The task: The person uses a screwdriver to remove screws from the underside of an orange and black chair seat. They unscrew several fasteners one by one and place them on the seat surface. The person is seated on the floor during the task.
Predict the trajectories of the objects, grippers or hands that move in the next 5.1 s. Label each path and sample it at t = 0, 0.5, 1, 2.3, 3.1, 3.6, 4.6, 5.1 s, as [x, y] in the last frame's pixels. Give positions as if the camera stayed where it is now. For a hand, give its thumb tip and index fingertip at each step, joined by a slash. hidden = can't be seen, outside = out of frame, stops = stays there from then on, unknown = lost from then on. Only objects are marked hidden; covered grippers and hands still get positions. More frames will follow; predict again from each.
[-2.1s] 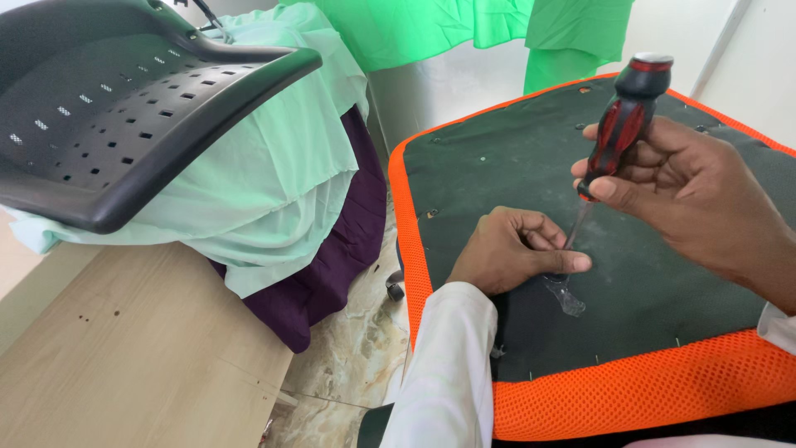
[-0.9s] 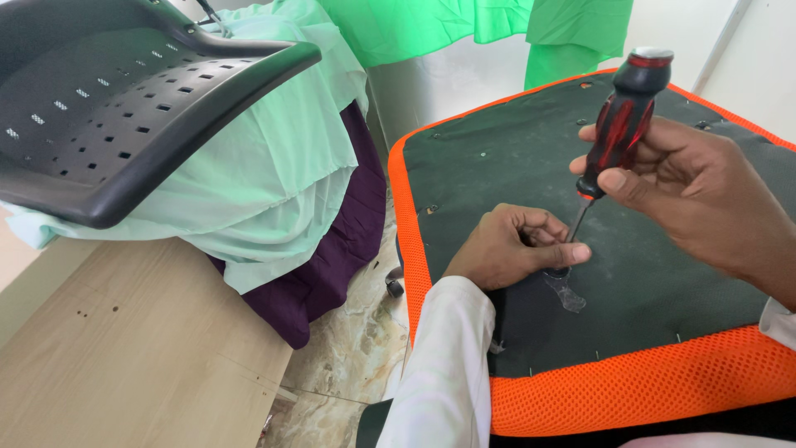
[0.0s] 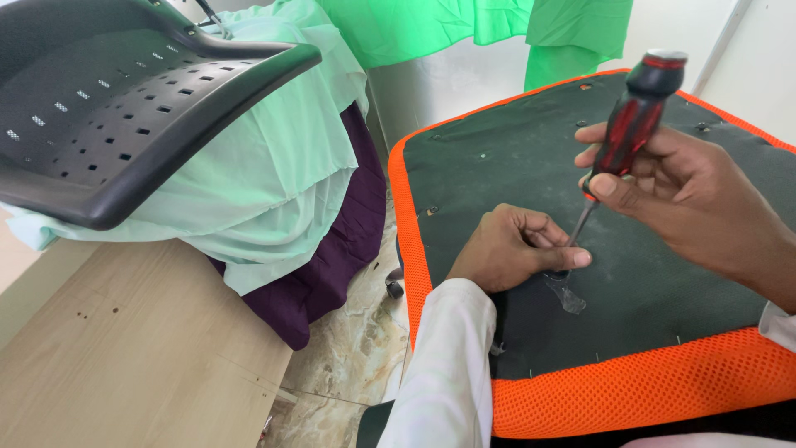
red and black screwdriver: [618, 147] [607, 148] [615, 149] [606, 147] stops
right hand: [604, 188]/[592, 146] [604, 183]/[590, 131] [602, 192]/[599, 142] [598, 184]/[600, 107] [601, 184]/[594, 124] [606, 189]/[596, 133] [591, 195]/[577, 142] [603, 192]/[590, 143]

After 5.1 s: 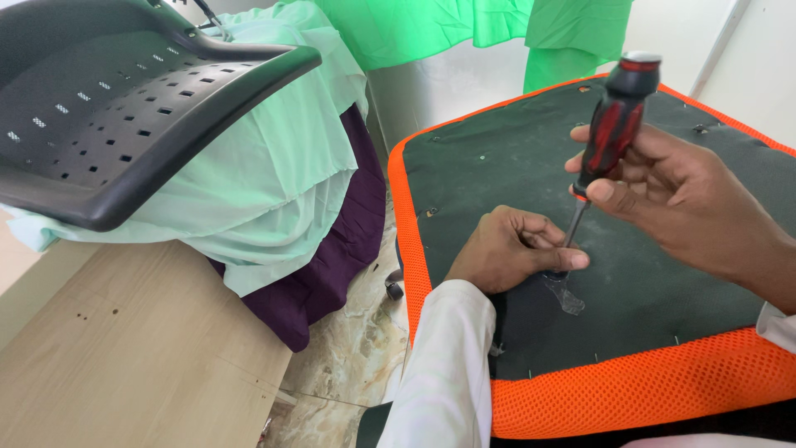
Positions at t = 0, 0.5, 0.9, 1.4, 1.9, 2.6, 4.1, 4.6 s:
red and black screwdriver: [603, 151] [616, 148] [612, 150] [612, 146] [626, 152] [605, 146] stops
right hand: [602, 193]/[589, 144] [605, 183]/[598, 131] [604, 186]/[599, 136] [602, 181]/[597, 130] [586, 200]/[583, 144] [602, 179]/[587, 137] [596, 197]/[586, 148] [597, 195]/[587, 153]

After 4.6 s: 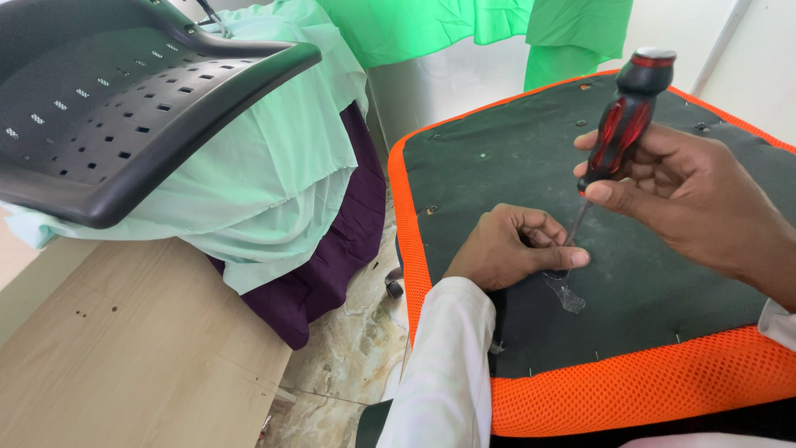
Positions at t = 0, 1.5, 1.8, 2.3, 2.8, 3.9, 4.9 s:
red and black screwdriver: [611, 147] [610, 149] [618, 149] [609, 150] [607, 149] [630, 151] [621, 148]

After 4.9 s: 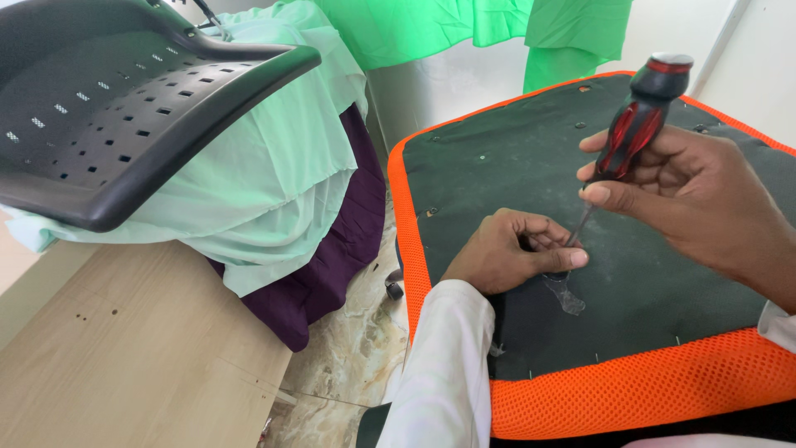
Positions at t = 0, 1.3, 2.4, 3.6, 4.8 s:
red and black screwdriver: [619, 151] [656, 162] [592, 143] [596, 145] [601, 145]
left hand: [585, 263]/[577, 251] [586, 263]/[565, 260] [575, 259]/[577, 247] [568, 251]/[572, 233] [566, 251]/[580, 236]
right hand: [598, 194]/[594, 156] [587, 201]/[592, 165] [564, 181]/[579, 155] [593, 144]/[606, 76] [589, 148]/[651, 32]

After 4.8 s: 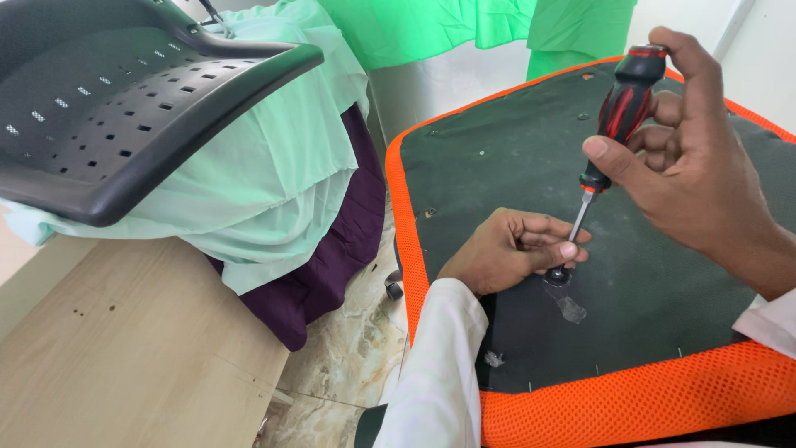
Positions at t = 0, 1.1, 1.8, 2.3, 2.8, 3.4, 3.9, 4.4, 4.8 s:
red and black screwdriver: [607, 146] [622, 145] [594, 147] [619, 142] [585, 136] [612, 137] [604, 141] [614, 137] [590, 142]
small dark screw: [557, 274] [561, 276] [564, 273] [564, 269] [563, 264] [565, 269] [566, 270] [567, 252] [568, 254]
left hand: [570, 253]/[585, 237] [581, 262]/[587, 245] [578, 264]/[585, 237] [586, 259]/[582, 239] [579, 249]/[583, 231] [583, 255]/[585, 238] [586, 257]/[585, 243] [600, 271]/[574, 254] [607, 258]/[570, 255]
right hand: [594, 149]/[658, 32] [609, 149]/[678, 29] [584, 178]/[584, 127] [581, 184]/[571, 146] [585, 175]/[581, 146] [594, 171]/[590, 143] [600, 176]/[592, 127] [592, 174]/[580, 147] [569, 199]/[570, 171]

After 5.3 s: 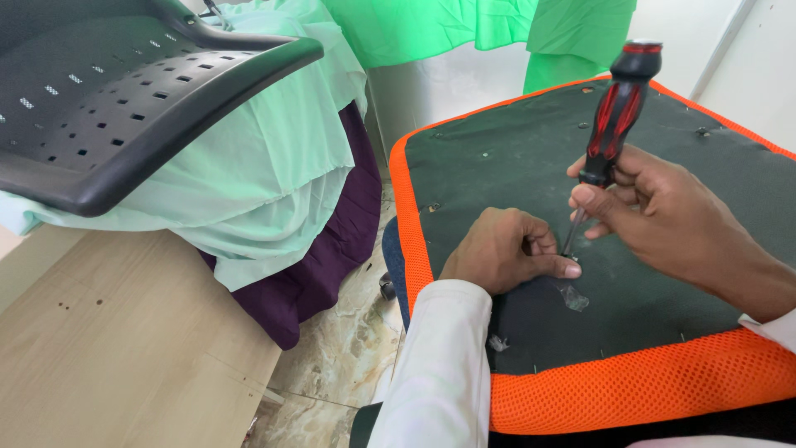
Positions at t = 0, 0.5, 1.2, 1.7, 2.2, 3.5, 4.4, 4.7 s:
left hand: [572, 276]/[540, 265] [583, 267]/[543, 262] [578, 259]/[547, 254] [577, 262]/[552, 260] [556, 259]/[554, 240] [577, 272]/[562, 248] [590, 226]/[562, 216] [561, 262]/[544, 239]
right hand: [577, 194]/[574, 180] [574, 198]/[578, 183] [571, 199]/[584, 183] [581, 197]/[586, 179] [585, 192]/[592, 180] [577, 203]/[592, 192] [580, 199]/[584, 192] [574, 205]/[590, 196]

